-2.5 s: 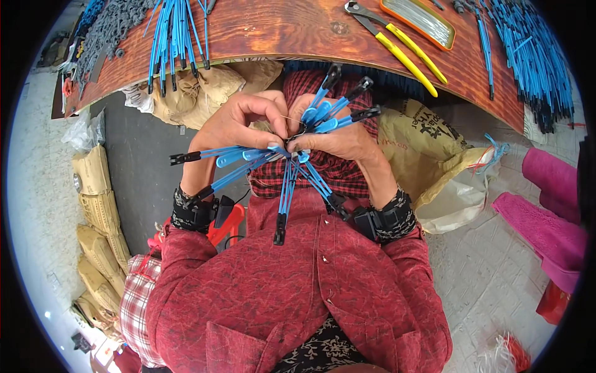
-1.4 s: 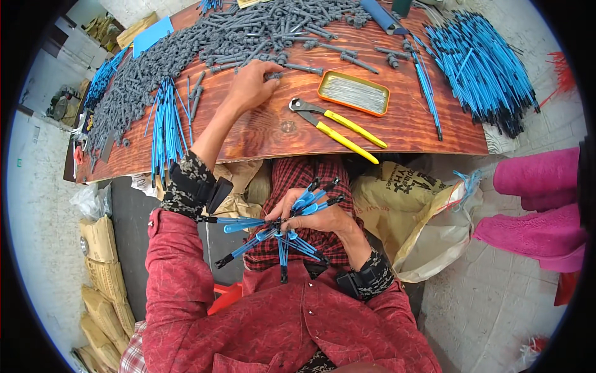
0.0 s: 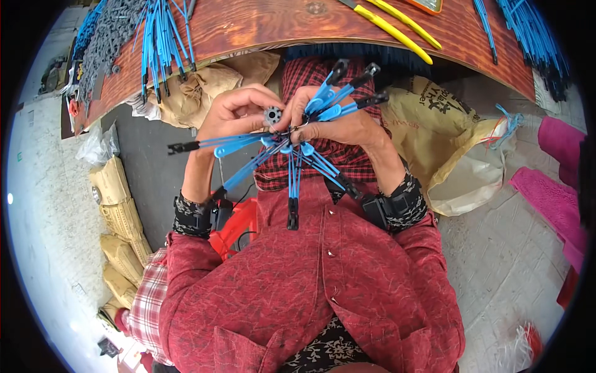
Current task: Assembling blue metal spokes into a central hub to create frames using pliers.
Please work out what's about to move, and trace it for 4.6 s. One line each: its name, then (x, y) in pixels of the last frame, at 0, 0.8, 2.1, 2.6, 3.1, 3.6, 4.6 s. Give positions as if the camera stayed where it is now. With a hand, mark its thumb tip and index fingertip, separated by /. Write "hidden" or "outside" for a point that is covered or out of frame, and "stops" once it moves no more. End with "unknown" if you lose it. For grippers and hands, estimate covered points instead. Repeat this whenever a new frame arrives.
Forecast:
bunch of blue spokes with black tips: (290, 140) (286, 140) (281, 139) (283, 136) (281, 134) (277, 136) (276, 138)
gray plastic notched hub: (273, 116) (281, 120) (278, 129) (283, 126) (279, 125) (276, 128) (273, 129)
left hand: (265, 121)/(275, 105) (271, 126)/(282, 111) (266, 136)/(279, 122) (260, 123)/(275, 114) (209, 135)/(267, 104) (251, 156)/(268, 108) (274, 144)/(270, 120)
right hand: (293, 140)/(296, 125) (288, 143)/(292, 128) (281, 145)/(279, 116) (288, 145)/(284, 122) (281, 142)/(280, 126) (277, 143)/(279, 126) (278, 150)/(280, 124)

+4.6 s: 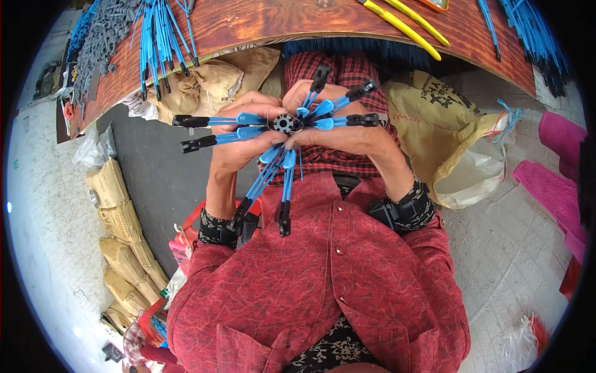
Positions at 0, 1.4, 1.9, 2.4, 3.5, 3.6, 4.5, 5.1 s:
gray plastic notched hub: (284, 123) (281, 124) (287, 123) (284, 122) (279, 122) (278, 123) (267, 125) (265, 123)
left hand: (284, 140)/(281, 114) (285, 140)/(281, 116) (291, 138)/(283, 116) (288, 138)/(279, 115) (281, 137)/(273, 115) (280, 137)/(273, 115) (268, 141)/(267, 116) (263, 137)/(266, 114)
right hand: (290, 145)/(291, 118) (301, 142)/(297, 119) (298, 134)/(304, 118) (295, 138)/(305, 116) (295, 128)/(285, 109) (295, 123)/(284, 108) (332, 96)/(297, 93) (291, 121)/(281, 112)

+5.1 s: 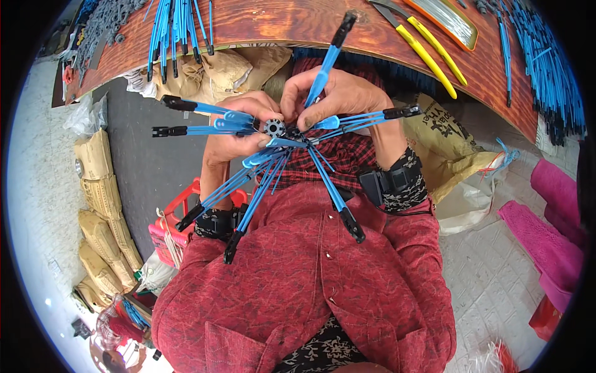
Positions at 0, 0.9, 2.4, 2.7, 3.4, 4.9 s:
gray plastic notched hub: (274, 129) (275, 133) (272, 132) (273, 133) (272, 122) (289, 130)
left hand: (270, 142)/(276, 120) (272, 146)/(277, 122) (273, 149)/(272, 120) (274, 150)/(272, 123) (276, 136)/(277, 110) (290, 142)/(289, 120)
right hand: (301, 132)/(292, 120) (289, 128)/(286, 125) (288, 134)/(286, 122) (290, 131)/(289, 120) (291, 121)/(295, 110) (300, 141)/(308, 126)

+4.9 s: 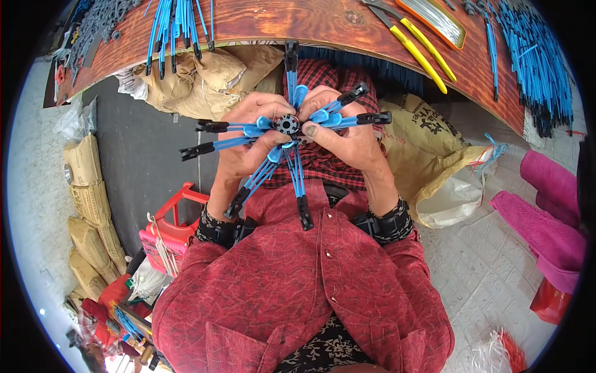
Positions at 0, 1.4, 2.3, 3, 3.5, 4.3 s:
left hand: (290, 135)/(289, 115) (287, 137)/(285, 110) (285, 150)/(291, 116) (277, 147)/(234, 94) (274, 138)/(272, 128) (274, 131)/(273, 119)
right hand: (300, 134)/(307, 120) (295, 133)/(302, 111) (299, 142)/(296, 121) (291, 144)/(291, 121) (289, 146)/(291, 120) (287, 140)/(289, 119)

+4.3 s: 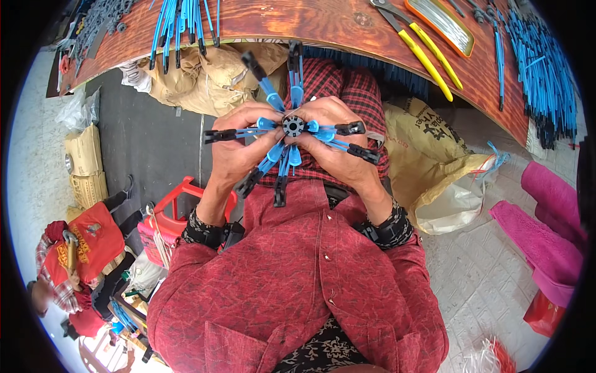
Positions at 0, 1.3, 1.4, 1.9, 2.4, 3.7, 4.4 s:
bunch of blue spokes with black tips: (292, 131) (277, 105) (279, 106) (279, 130) (280, 131) (291, 133) (286, 135)
gray plastic notched hub: (293, 126) (279, 101) (281, 103) (280, 126) (281, 127) (292, 128) (286, 131)
left hand: (276, 131)/(275, 119) (293, 116)/(275, 93) (292, 121)/(279, 97) (290, 146)/(278, 116) (295, 143)/(280, 117) (303, 140)/(302, 117) (300, 144)/(296, 123)
right hand: (289, 141)/(292, 119) (290, 135)/(291, 96) (292, 142)/(293, 94) (302, 137)/(294, 118) (300, 137)/(296, 118) (308, 134)/(312, 126) (307, 142)/(297, 109)

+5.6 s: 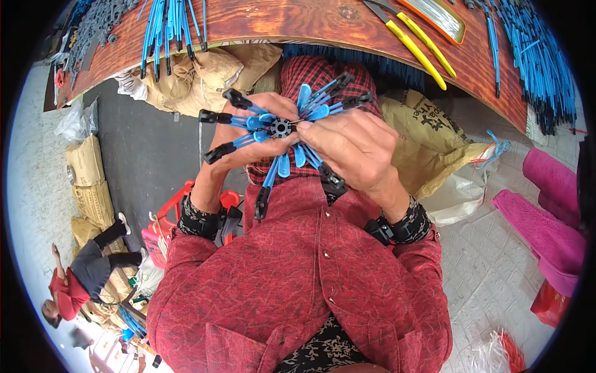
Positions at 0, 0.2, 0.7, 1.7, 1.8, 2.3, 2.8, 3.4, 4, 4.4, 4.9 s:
bunch of blue spokes with black tips: (281, 132) (280, 128) (286, 132) (284, 119) (278, 119) (269, 95) (271, 104) (284, 121) (289, 142) (297, 147) (292, 143)
gray plastic notched hub: (281, 128) (279, 122) (286, 128) (284, 107) (278, 109) (268, 88) (268, 101) (282, 118) (287, 140) (296, 145) (290, 138)
yellow-handled pliers: (402, 30) (402, 30) (402, 30) (402, 30) (402, 30) (402, 30) (402, 30) (402, 28) (362, 161) (368, 159) (361, 157)
left hand: (297, 138)/(293, 121) (295, 137)/(290, 116) (298, 148)/(291, 119) (253, 120)/(210, 88) (252, 113)/(213, 82) (266, 94)/(244, 80) (282, 114)/(275, 87) (300, 130)/(292, 112) (306, 157)/(300, 136) (311, 167)/(310, 136) (305, 161)/(304, 130)
right hand: (311, 139)/(306, 126) (315, 131)/(301, 115) (304, 127)/(306, 120) (301, 107)/(307, 106) (295, 109)/(301, 108) (285, 92)/(294, 90) (288, 99)/(296, 95) (418, 52)/(426, 43) (374, 190)/(370, 184) (389, 190)/(381, 188) (377, 188)/(377, 173)

